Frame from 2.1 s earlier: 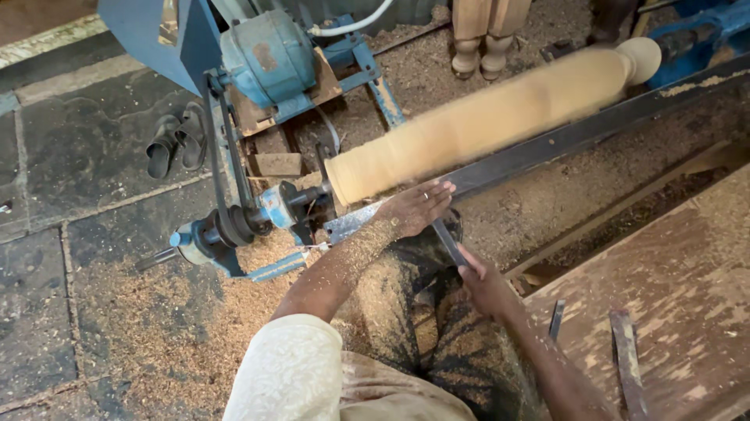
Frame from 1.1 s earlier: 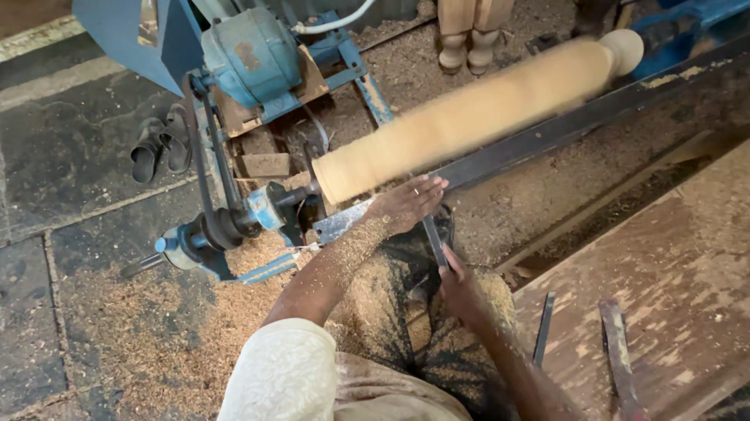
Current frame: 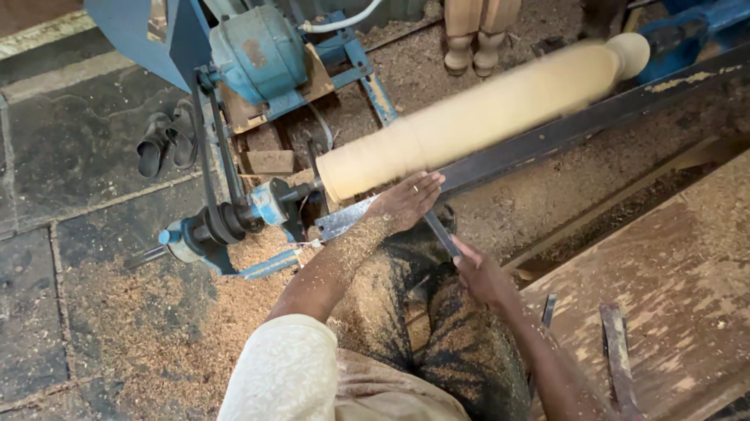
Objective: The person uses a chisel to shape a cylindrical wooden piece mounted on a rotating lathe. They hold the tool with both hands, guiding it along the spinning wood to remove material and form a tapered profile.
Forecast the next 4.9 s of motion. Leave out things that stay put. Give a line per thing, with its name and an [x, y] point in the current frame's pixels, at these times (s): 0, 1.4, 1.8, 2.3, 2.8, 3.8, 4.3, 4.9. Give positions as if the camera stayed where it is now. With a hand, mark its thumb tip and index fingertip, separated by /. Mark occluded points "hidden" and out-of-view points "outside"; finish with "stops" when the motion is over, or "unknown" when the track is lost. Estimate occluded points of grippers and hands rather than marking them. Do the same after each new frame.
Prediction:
flat steel chisel: [444, 236] [443, 236] [438, 237] [441, 236] [472, 230] [451, 235] stops
left hand: [421, 206]/[436, 184] [428, 201]/[443, 182] [423, 198]/[441, 182] [424, 202]/[442, 185] [429, 281]/[439, 259] [433, 206]/[451, 188] [429, 205]/[447, 183] [426, 208]/[441, 186]
right hand: [456, 259]/[455, 236] [449, 261]/[448, 236] [449, 262]/[448, 239] [451, 265]/[451, 241] [464, 272]/[471, 250] [452, 267]/[456, 247] [451, 264]/[454, 241] [462, 264]/[464, 239]

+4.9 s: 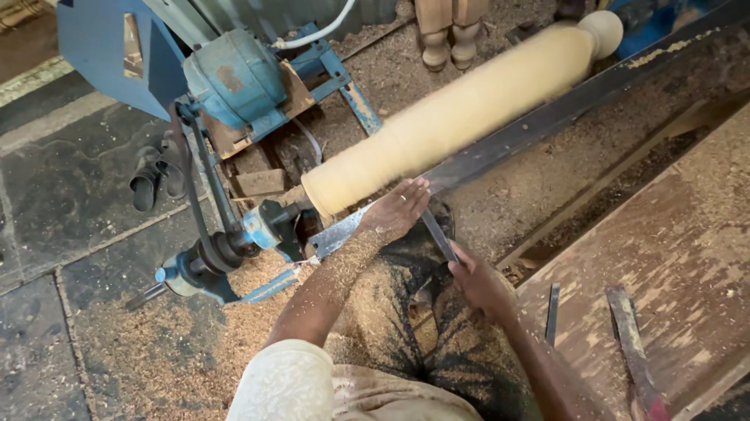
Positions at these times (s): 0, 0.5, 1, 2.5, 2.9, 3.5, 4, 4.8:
flat steel chisel: [439, 236] [428, 241] [433, 237] [428, 234] [432, 238] [434, 234] [422, 237] [436, 229]
right hand: [452, 268]/[452, 243] [432, 272]/[434, 248] [443, 267]/[442, 242] [433, 267]/[438, 243] [440, 268]/[444, 243] [445, 265]/[445, 242] [426, 268]/[430, 245] [451, 258]/[450, 234]

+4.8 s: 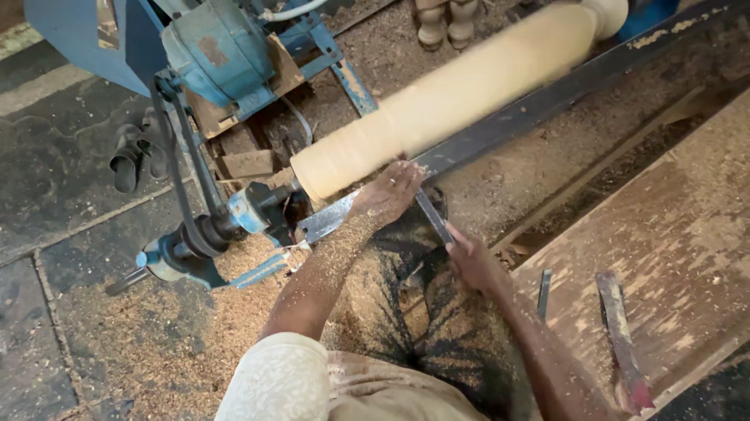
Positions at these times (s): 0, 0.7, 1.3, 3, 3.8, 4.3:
flat steel chisel: [435, 219] [419, 230] [421, 229] [446, 212] [427, 229] [435, 227]
left hand: [403, 202]/[418, 176] [409, 201]/[424, 178] [406, 202]/[421, 178] [389, 236]/[394, 218] [431, 293]/[436, 281] [408, 210]/[432, 189]
right hand: [450, 249]/[449, 224] [417, 266]/[426, 242] [423, 265]/[430, 240] [446, 255]/[448, 233] [436, 284]/[433, 283] [445, 260]/[442, 255]

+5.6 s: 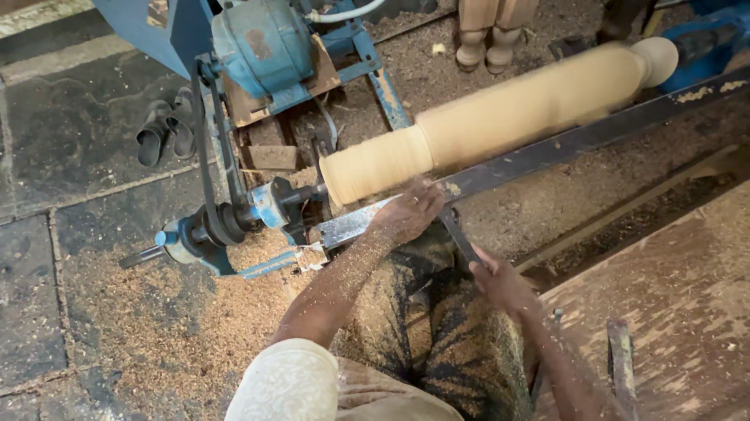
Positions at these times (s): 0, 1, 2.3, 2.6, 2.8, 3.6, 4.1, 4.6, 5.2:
flat steel chisel: [458, 237] [449, 241] [443, 243] [456, 241] [460, 239] [435, 245] stops
left hand: [423, 217]/[438, 197] [427, 213]/[440, 192] [430, 213]/[442, 191] [424, 216]/[440, 194] [426, 215]/[435, 194] [412, 215]/[426, 196] [410, 211]/[414, 193] [408, 214]/[425, 197] [411, 218]/[423, 195]
right hand: [472, 268]/[469, 245] [455, 270]/[456, 248] [443, 270]/[448, 247] [462, 269]/[461, 246] [473, 268]/[471, 246] [440, 274]/[442, 250] [462, 267]/[463, 243] [440, 277]/[441, 251] [447, 273]/[450, 246]

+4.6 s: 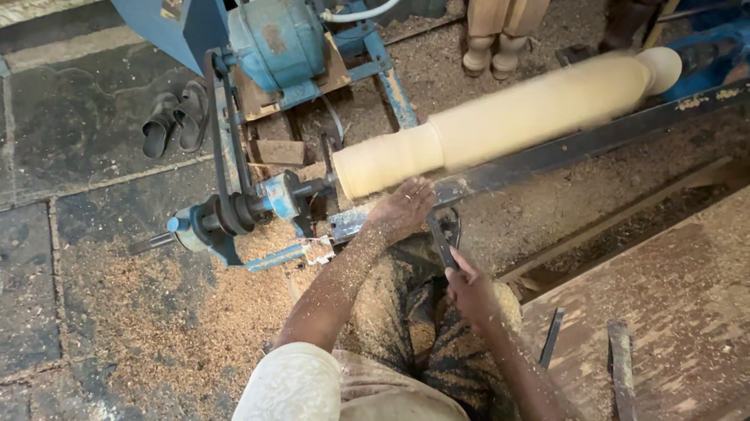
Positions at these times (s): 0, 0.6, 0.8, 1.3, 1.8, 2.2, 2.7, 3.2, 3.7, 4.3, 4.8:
flat steel chisel: [442, 242] [447, 240] [457, 236] [441, 246] [435, 247] [437, 242] [426, 249] [432, 243] [443, 239] [427, 245] [424, 248]
left hand: [417, 212]/[434, 196] [420, 216]/[432, 194] [414, 212]/[433, 192] [423, 217]/[435, 190] [409, 213]/[422, 194] [404, 217]/[420, 195] [408, 217]/[423, 195] [408, 218]/[421, 194] [410, 216]/[418, 193] [410, 219]/[422, 194] [412, 216]/[426, 194]
right hand: [447, 274]/[448, 250] [454, 270]/[457, 244] [469, 264]/[468, 241] [441, 272]/[446, 251] [439, 274]/[442, 250] [450, 271]/[449, 247] [429, 279]/[434, 256] [440, 276]/[443, 252] [460, 264]/[459, 241] [428, 276]/[433, 254] [422, 275]/[432, 254]

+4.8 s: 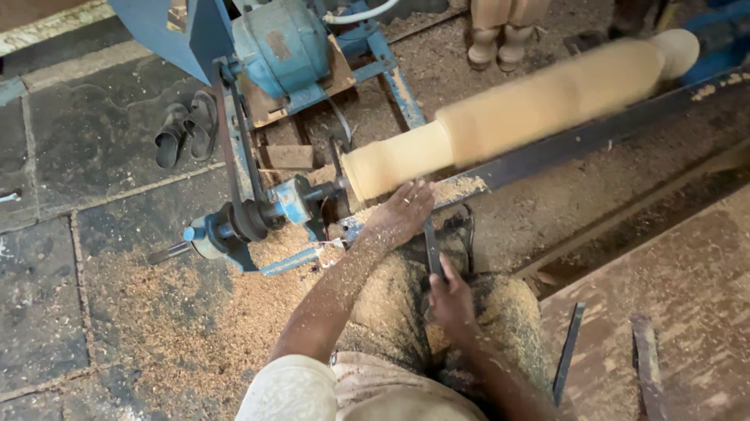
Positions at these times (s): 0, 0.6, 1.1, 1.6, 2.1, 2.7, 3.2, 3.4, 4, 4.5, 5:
flat steel chisel: [432, 248] [459, 234] [451, 247] [391, 281] [425, 252] [429, 247] [417, 247] [418, 250] [462, 233] [423, 251] [428, 245]
left hand: [419, 216]/[432, 194] [428, 209]/[440, 186] [431, 225]/[444, 195] [302, 310]/[298, 297] [402, 219]/[420, 200] [399, 217]/[409, 195] [396, 218]/[411, 195] [399, 222]/[413, 197] [370, 291]/[372, 276] [397, 229]/[417, 207] [402, 213]/[417, 201]
right hand: [432, 276]/[441, 253] [469, 264]/[467, 243] [457, 275]/[462, 253] [419, 299]/[418, 273] [432, 280]/[435, 256] [444, 275]/[440, 251] [422, 278]/[425, 254] [421, 281]/[426, 256] [459, 277]/[466, 260] [432, 279]/[433, 258] [442, 274]/[443, 251]

